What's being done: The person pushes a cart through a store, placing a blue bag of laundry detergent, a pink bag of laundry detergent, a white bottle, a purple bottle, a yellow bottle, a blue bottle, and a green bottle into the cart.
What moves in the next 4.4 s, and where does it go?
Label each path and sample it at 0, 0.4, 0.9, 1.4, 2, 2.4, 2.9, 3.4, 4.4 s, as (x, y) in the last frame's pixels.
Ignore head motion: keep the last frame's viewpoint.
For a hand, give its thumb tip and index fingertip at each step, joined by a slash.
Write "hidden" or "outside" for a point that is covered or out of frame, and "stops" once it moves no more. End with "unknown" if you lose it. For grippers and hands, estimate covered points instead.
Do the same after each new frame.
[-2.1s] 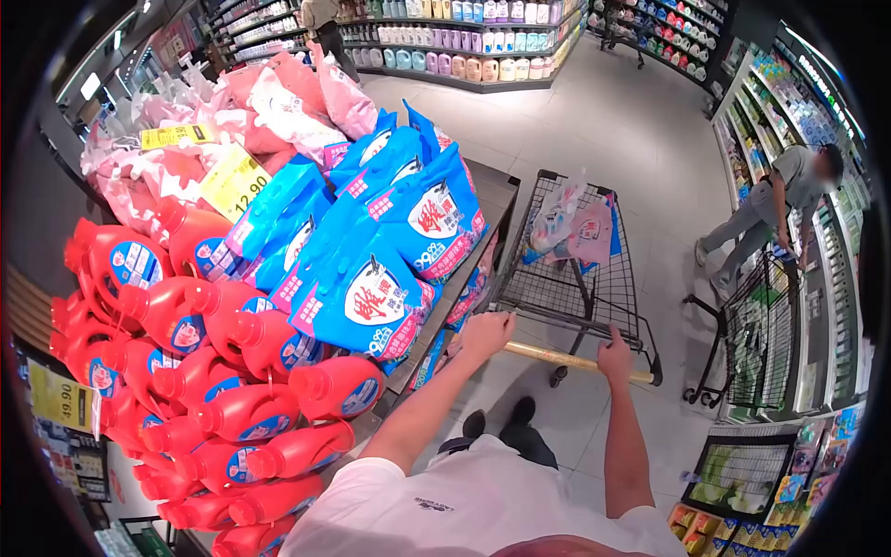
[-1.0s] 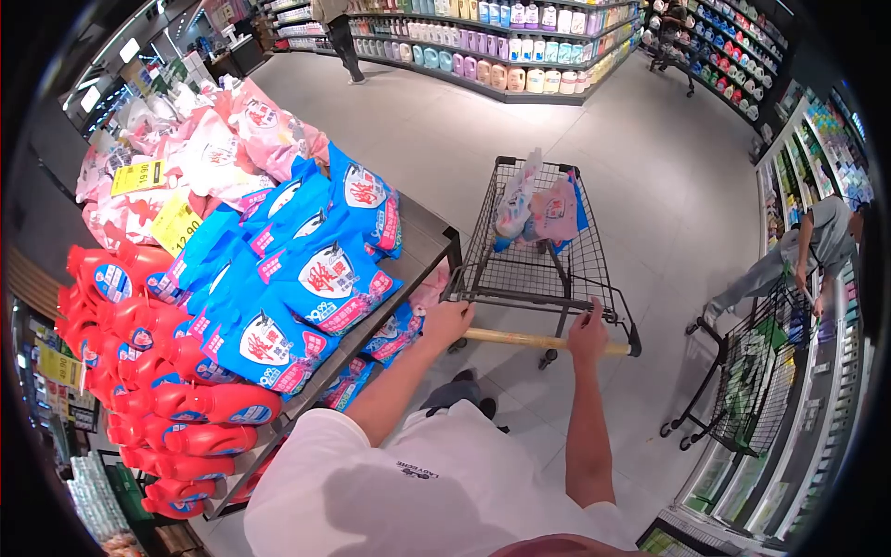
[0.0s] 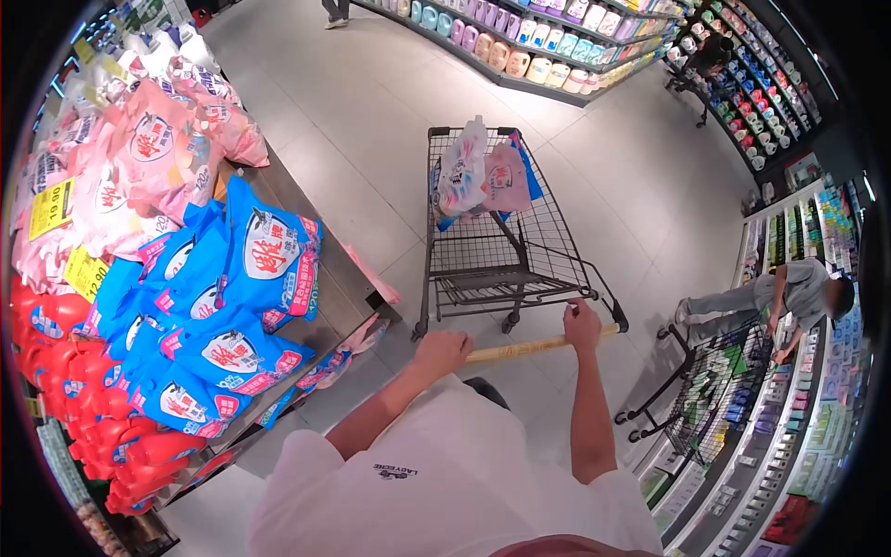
black wire shopping cart: (498, 244) (491, 225) (482, 214) (478, 200) (481, 183) (482, 172) (473, 188) stops
blue detergent bag: (530, 174) (530, 174) (512, 136) (497, 115) (513, 88) (487, 35) (330, 214) (291, 296) (298, 291)
left hand: (473, 341)/(460, 348) (473, 303)/(462, 314) (471, 284)/(464, 293) (475, 263)/(470, 271) (479, 249)/(472, 257) (477, 235)/(475, 228) (373, 264)/(346, 250) (341, 329)/(352, 338) (410, 284)/(403, 276)
right hand: (573, 307)/(573, 302) (572, 195)/(569, 194) (518, 150)/(519, 143) (505, 134)/(509, 133) (528, 72)/(534, 77) (514, 8)/(519, 9) (342, 114)/(328, 110) (254, 207)/(245, 195) (511, 195)/(511, 173)

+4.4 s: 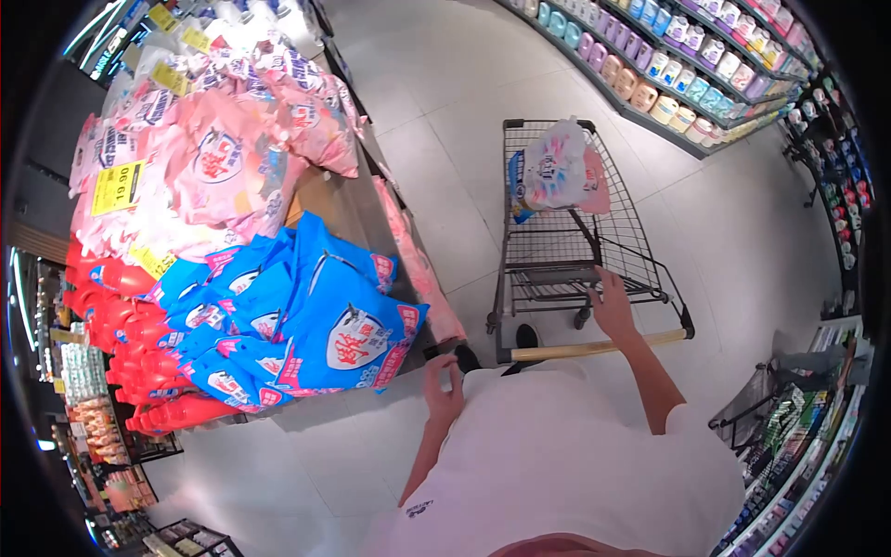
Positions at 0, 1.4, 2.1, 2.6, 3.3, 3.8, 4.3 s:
black wire shopping cart: (571, 244) (519, 171) (470, 138) (459, 115) (448, 89) (442, 88) (434, 81)
pink detergent pouch: (594, 181) (594, 181) (594, 181) (594, 181) (455, 66) (456, 81) (459, 81)
left hand: (458, 367)/(452, 360) (498, 241)/(490, 251) (434, 181)/(433, 192) (433, 152)/(432, 161) (474, 123)/(471, 132) (469, 117)/(466, 120) (465, 111)/(462, 117)
right hand: (586, 294)/(594, 269) (597, 205)/(591, 198) (549, 161)/(555, 143) (535, 128)/(539, 120) (465, 65)/(464, 66) (457, 80)/(459, 71) (452, 76)/(449, 78)

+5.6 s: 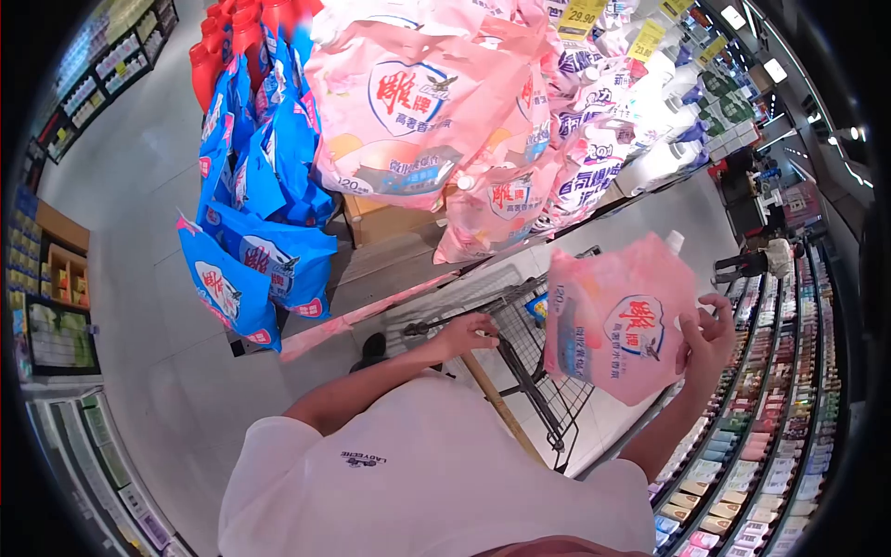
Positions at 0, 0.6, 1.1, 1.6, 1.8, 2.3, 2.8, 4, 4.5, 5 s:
black wire shopping cart: (536, 355) (533, 340) (533, 340) (566, 324) (571, 331) (604, 329) (641, 315) (670, 254) (696, 236) (693, 237)
pink detergent pouch: (622, 320) (423, 255) (397, 245) (372, 238) stops
white and blue detergent pouch: (537, 306) (537, 306) (537, 306) (537, 306) (537, 306) (537, 306) (537, 306) (537, 306) (537, 306) (657, 246)
left hand: (494, 344)/(493, 325) (404, 300)/(408, 293) (401, 295)/(411, 293) (483, 354)/(490, 345) (493, 362)/(491, 357) (531, 334)/(523, 334) (596, 290)/(578, 289) (641, 263)/(629, 264) (653, 254)/(646, 252) (664, 267)/(658, 266)
right hand: (688, 312)/(701, 301) (450, 224)/(453, 194) (448, 213)/(447, 184) (574, 358)/(590, 344) (564, 422)/(582, 416) (573, 413)/(591, 410) (605, 365)/(623, 365) (648, 326)/(660, 321) (689, 277)/(685, 280) (666, 263)/(667, 265)

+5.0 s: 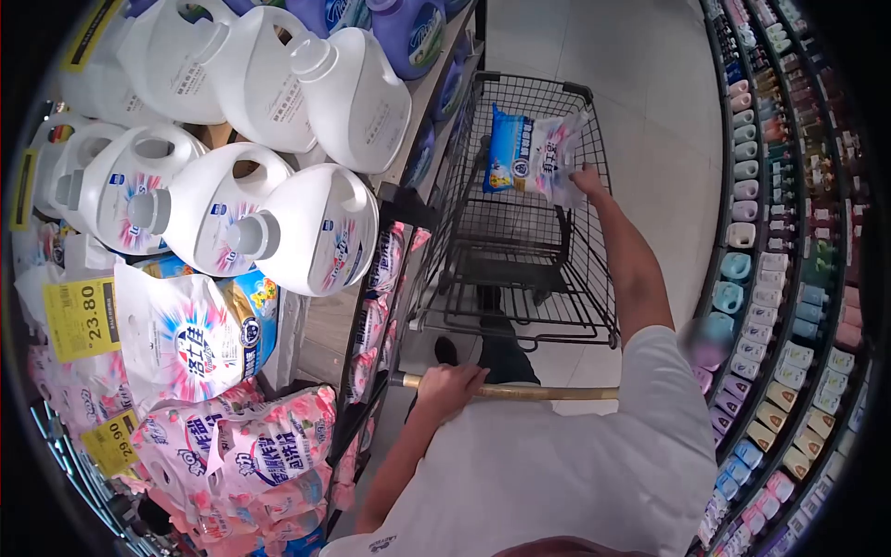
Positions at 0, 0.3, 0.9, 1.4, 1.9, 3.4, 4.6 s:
black wire shopping cart: (518, 244) (497, 233) (444, 274) (412, 330) (385, 377) stops
white and blue detergent pouch: (536, 155) (538, 149) (531, 137) (540, 159) (403, 368) (278, 342) (255, 364)
left hand: (485, 373)/(473, 377) (489, 366)/(476, 372) (482, 371)/(468, 378) (475, 373)/(470, 365) (438, 388)/(443, 358) (331, 384)/(340, 367) (365, 377)/(360, 367)
right hand: (569, 175)/(580, 161) (564, 168)/(570, 154) (554, 135)/(556, 140) (555, 118)/(562, 108) (360, 530)/(389, 492) (207, 394)/(186, 392) (441, 337)/(440, 312)

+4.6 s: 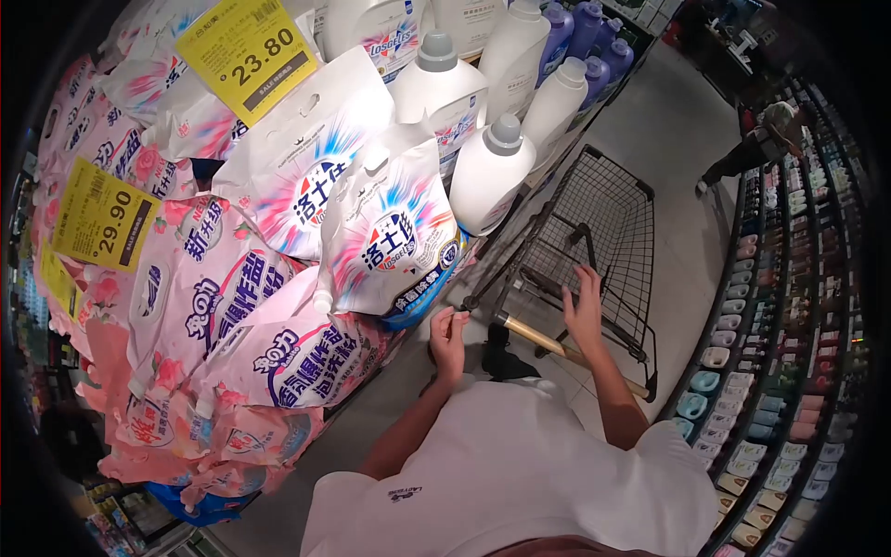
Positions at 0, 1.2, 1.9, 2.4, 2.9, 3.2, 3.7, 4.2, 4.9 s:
black wire shopping cart: (585, 265) (672, 200) (659, 145) (666, 119) (688, 120) stops
white detergent bottle: (554, 104) (554, 104) (554, 104) (554, 104) (556, 111) (562, 120) (605, 104) (638, 99) (646, 140)
left hand: (458, 317)/(453, 309) (603, 215)/(597, 215) (628, 181)/(621, 183) (632, 177)/(626, 177) (614, 170)/(610, 165) (564, 181)/(557, 179) (581, 160)/(569, 153) (633, 129)/(607, 123) (586, 142)/(595, 133)
right hand: (567, 289)/(579, 267) (662, 266)/(669, 265) (682, 226)/(684, 225) (668, 155)/(668, 144) (582, 91)/(572, 65) (583, 109)/(569, 87) (620, 102)/(608, 71) (663, 85)/(664, 81) (691, 167)/(680, 123)

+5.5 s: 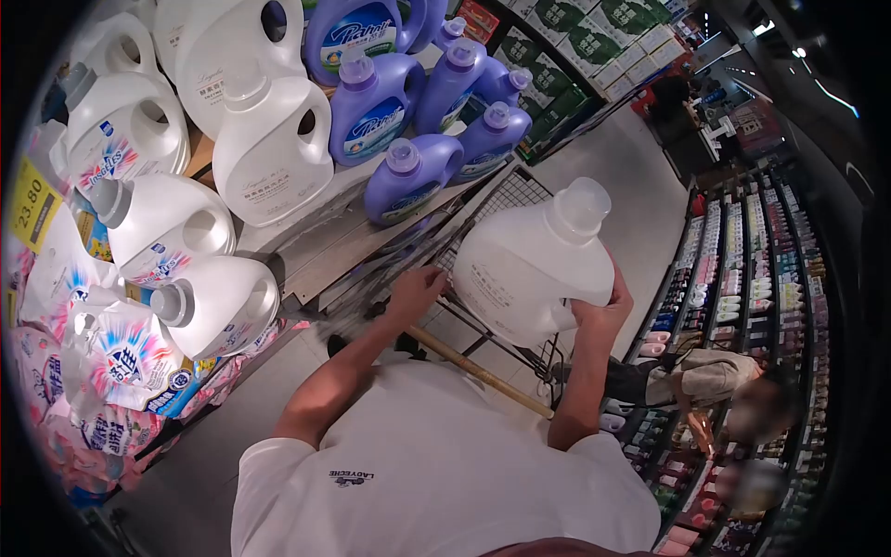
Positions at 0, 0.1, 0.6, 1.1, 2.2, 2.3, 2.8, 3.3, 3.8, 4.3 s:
black wire shopping cart: (494, 272) (495, 272) (516, 251) (519, 247) (493, 256) (493, 252) (538, 245) (587, 237) (612, 211) (608, 161)
white detergent bottle: (532, 267) (549, 267) (524, 270) (486, 252) (482, 245) stops
left hand: (438, 268)/(442, 276) (446, 294)/(439, 298) (452, 340)/(440, 346) (454, 348)/(442, 356) (455, 340)/(444, 337) (456, 333)/(447, 329) (482, 295)/(471, 297) (517, 262)/(506, 264) (537, 240)/(525, 242) (559, 214)/(544, 217)
right hand: (570, 285)/(597, 244) (578, 283)/(602, 249) (526, 270)/(533, 259) (479, 259)/(496, 253) (514, 320)/(521, 305) (527, 331)/(540, 317) (549, 339)/(552, 332) (571, 305)/(571, 301) (585, 275)/(581, 274) (600, 235)/(598, 234)

